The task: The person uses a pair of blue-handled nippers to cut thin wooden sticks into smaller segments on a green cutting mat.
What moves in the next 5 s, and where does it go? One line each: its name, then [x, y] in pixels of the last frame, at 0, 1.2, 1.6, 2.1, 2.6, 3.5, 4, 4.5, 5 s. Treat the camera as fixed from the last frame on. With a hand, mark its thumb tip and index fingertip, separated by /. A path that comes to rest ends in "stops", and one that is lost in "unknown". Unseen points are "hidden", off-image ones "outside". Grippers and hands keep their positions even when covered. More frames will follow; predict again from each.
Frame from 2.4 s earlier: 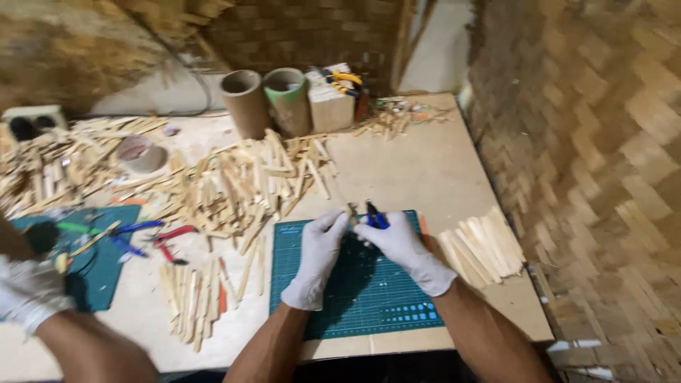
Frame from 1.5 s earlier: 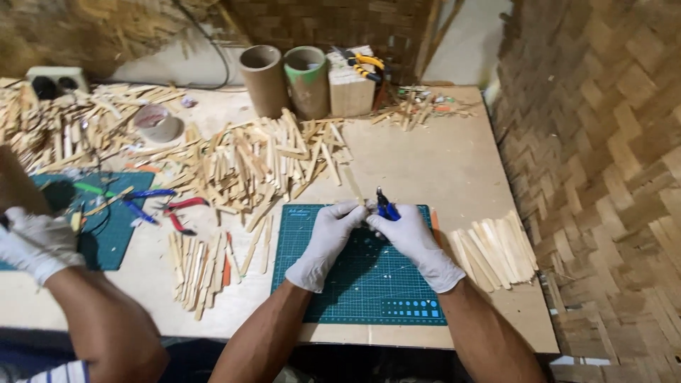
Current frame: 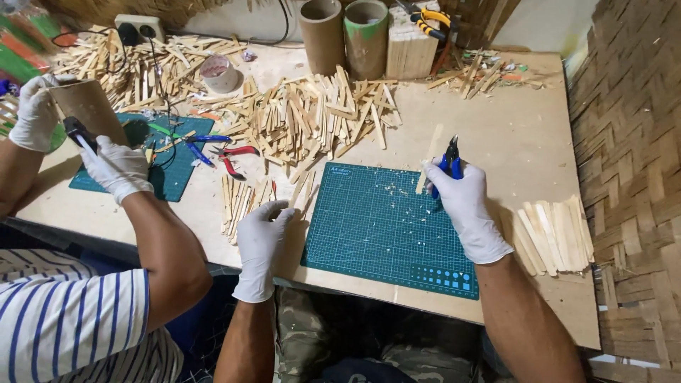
blue-handled nippers: [451, 164] [534, 195] [564, 255] [558, 257] [543, 257] [521, 258] [501, 214] [425, 166] [427, 173]
thin wooden stick: [430, 157] [414, 172] [416, 177] [426, 180] [416, 170] [421, 187] [423, 186] [393, 153] [402, 164]
thin wooden stick: hidden hidden hidden hidden hidden [512, 236] [479, 199] [402, 157] [407, 163]
left hand: [293, 211]/[286, 203] [423, 169]/[417, 178] [424, 175]/[419, 182] [434, 181]/[431, 187] [426, 165]/[421, 173] [427, 178]/[430, 180] [425, 174]/[423, 170] [405, 150]/[403, 143] [412, 159]/[414, 148]
right hand: [423, 166]/[430, 166] [519, 204]/[518, 196] [558, 261]/[565, 256] [552, 261]/[556, 265] [530, 256]/[537, 255] [515, 261]/[517, 264] [477, 218]/[481, 219] [407, 176]/[409, 173] [414, 176]/[416, 170]

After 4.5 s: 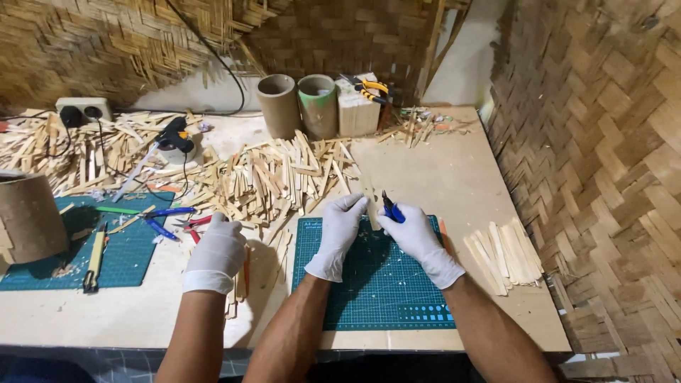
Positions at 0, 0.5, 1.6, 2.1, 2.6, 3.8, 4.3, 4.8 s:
blue-handled nippers: [392, 210] [395, 216] [423, 205] [420, 210] [416, 209] [417, 210] [432, 198] [427, 204]
thin wooden stick: [362, 202] [372, 211] [394, 216] [396, 220] [393, 219] [394, 223] [391, 220] [401, 224]
thin wooden stick: [370, 204] [376, 209] [394, 215] [396, 219] [393, 218] [394, 223] [391, 220] [401, 224]
left hand: [372, 199]/[368, 192] [380, 206]/[380, 196] [399, 222]/[405, 221] [403, 225]/[407, 230] [397, 227]/[405, 224] [396, 228]/[403, 234] [393, 225]/[405, 228] [403, 232]/[412, 241]
right hand: [378, 221]/[379, 219] [384, 221]/[384, 214] [393, 210]/[398, 200] [396, 214]/[396, 203] [388, 214]/[392, 206] [395, 213]/[400, 210] [405, 205]/[405, 199] [402, 211]/[404, 206]

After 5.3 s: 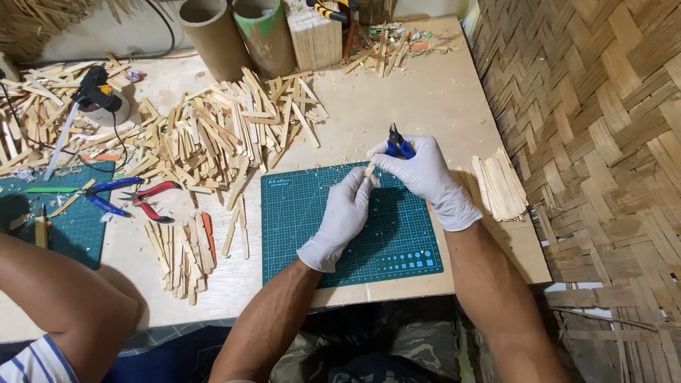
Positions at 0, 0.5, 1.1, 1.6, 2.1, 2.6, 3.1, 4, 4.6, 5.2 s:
blue-handled nippers: [398, 144] [426, 124] [405, 139] [397, 138] [374, 156] [366, 160] [400, 138] [392, 143] [367, 165] [369, 171]
thin wooden stick: [369, 171] [364, 154] [360, 158] [348, 145] [325, 145] [319, 148] [368, 161] [345, 156] [335, 151] [338, 152]
thin wooden stick: [369, 171] [364, 154] [360, 158] [348, 145] [325, 145] [319, 148] [368, 161] [345, 156] [335, 151] [338, 152]
left hand: [368, 177]/[377, 183] [357, 167]/[359, 161] [346, 166]/[350, 165] [345, 156]/[334, 140] [335, 147]/[344, 142] [323, 143]/[339, 154] [367, 172]/[377, 186] [348, 161]/[360, 168] [337, 152]/[347, 170] [340, 154]/[352, 169]
right hand: [368, 158]/[375, 149] [391, 130]/[396, 127] [382, 151]/[384, 143] [370, 147]/[375, 146] [347, 159]/[351, 165] [339, 166]/[348, 168] [367, 144]/[367, 145] [375, 148]/[374, 141] [354, 171]/[347, 172] [365, 175]/[361, 159]

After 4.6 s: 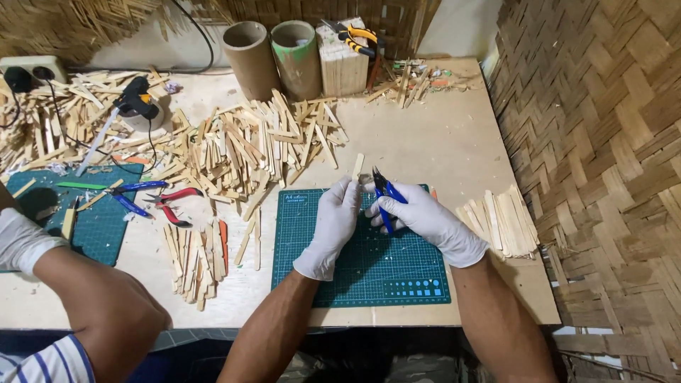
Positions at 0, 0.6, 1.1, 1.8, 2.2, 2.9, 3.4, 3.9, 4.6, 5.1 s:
blue-handled nippers: [385, 191] [386, 197] [380, 195] [379, 194] [379, 195] [379, 198] [378, 193] [402, 191] stops
thin wooden stick: [355, 176] [359, 176] [360, 177] [361, 177] [361, 178] [362, 181] [360, 177] [370, 184] [376, 196] [378, 197]
thin wooden stick: [355, 176] [359, 176] [360, 177] [361, 177] [361, 178] [362, 181] [360, 177] [370, 184] [376, 196] [378, 197]
left hand: [357, 177]/[366, 195] [360, 178]/[371, 194] [359, 183]/[369, 192] [360, 184]/[371, 195] [360, 185]/[369, 197] [361, 187]/[372, 194] [359, 184]/[369, 192] [367, 194]/[375, 198] [372, 204]/[382, 210] [374, 206]/[386, 204]
right hand: [373, 196]/[365, 197] [382, 201]/[379, 185] [378, 198]/[377, 186] [379, 199]/[378, 190] [378, 199]/[378, 194] [375, 193]/[383, 204] [370, 193]/[379, 197] [394, 196]/[392, 187] [413, 194]/[414, 192] [415, 196]/[419, 191]

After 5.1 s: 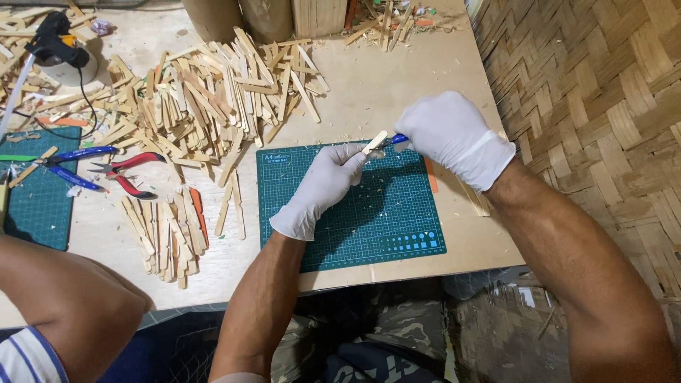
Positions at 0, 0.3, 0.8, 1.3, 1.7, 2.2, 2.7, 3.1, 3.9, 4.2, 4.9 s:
blue-handled nippers: [397, 138] [397, 139] [401, 121] [396, 107] [431, 96] [424, 101] [414, 116] [389, 129] [380, 134] [382, 132] [382, 127]
thin wooden stick: [369, 148] [372, 148] [364, 136] [364, 136] [387, 141] [388, 147] [381, 153] [367, 152] [350, 138] [349, 122] [354, 125]
thin wooden stick: [369, 148] [372, 148] [364, 136] [364, 136] [387, 141] [388, 147] [381, 153] [367, 152] [350, 138] [349, 122] [354, 125]
left hand: [366, 158]/[378, 155] [370, 158]/[380, 159] [363, 144]/[371, 151] [362, 141]/[365, 150] [374, 150]/[384, 149] [384, 166]/[390, 166] [386, 151]/[392, 144] [367, 156]/[376, 159] [355, 122]/[353, 142] [363, 110]/[361, 127] [371, 110]/[368, 125]
right hand: [408, 145]/[412, 140] [407, 139]/[420, 142] [409, 129]/[419, 116] [370, 118]/[374, 115] [399, 109]/[405, 112] [392, 110]/[398, 116] [387, 123]/[393, 126] [367, 137]/[369, 139] [361, 147]/[365, 156] [358, 149]/[361, 153] [363, 139]/[366, 141]

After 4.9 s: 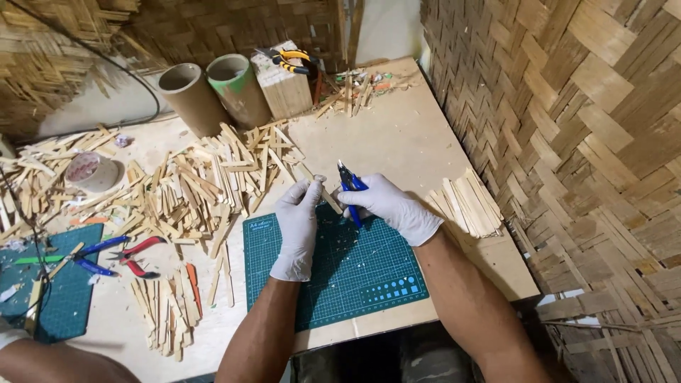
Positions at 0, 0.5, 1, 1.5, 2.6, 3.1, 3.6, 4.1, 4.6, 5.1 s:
blue-handled nippers: [350, 185] [341, 199] [344, 188] [364, 175] [386, 157] [386, 157] [380, 160] [372, 165] stops
thin wooden stick: [320, 188] [314, 199] [315, 193] [341, 190] [356, 191] [354, 189] [355, 201] [353, 209] stops
thin wooden stick: [320, 188] [314, 199] [315, 193] [341, 190] [356, 191] [354, 189] [355, 201] [353, 209] stops
left hand: [329, 174]/[329, 187] [317, 186]/[317, 197] [317, 176]/[315, 186] [350, 199]/[346, 199] [347, 201]/[354, 189] [353, 201]/[360, 196] [358, 201]/[363, 203] [359, 211]/[359, 200] [362, 216]/[365, 210] [362, 210]/[362, 208]
right hand: [333, 199]/[339, 199] [326, 222]/[331, 218] [326, 204]/[331, 203] [335, 185]/[341, 178] [356, 162]/[363, 166] [360, 162]/[368, 167] [355, 167]/[360, 168] [351, 176]/[356, 172] stops

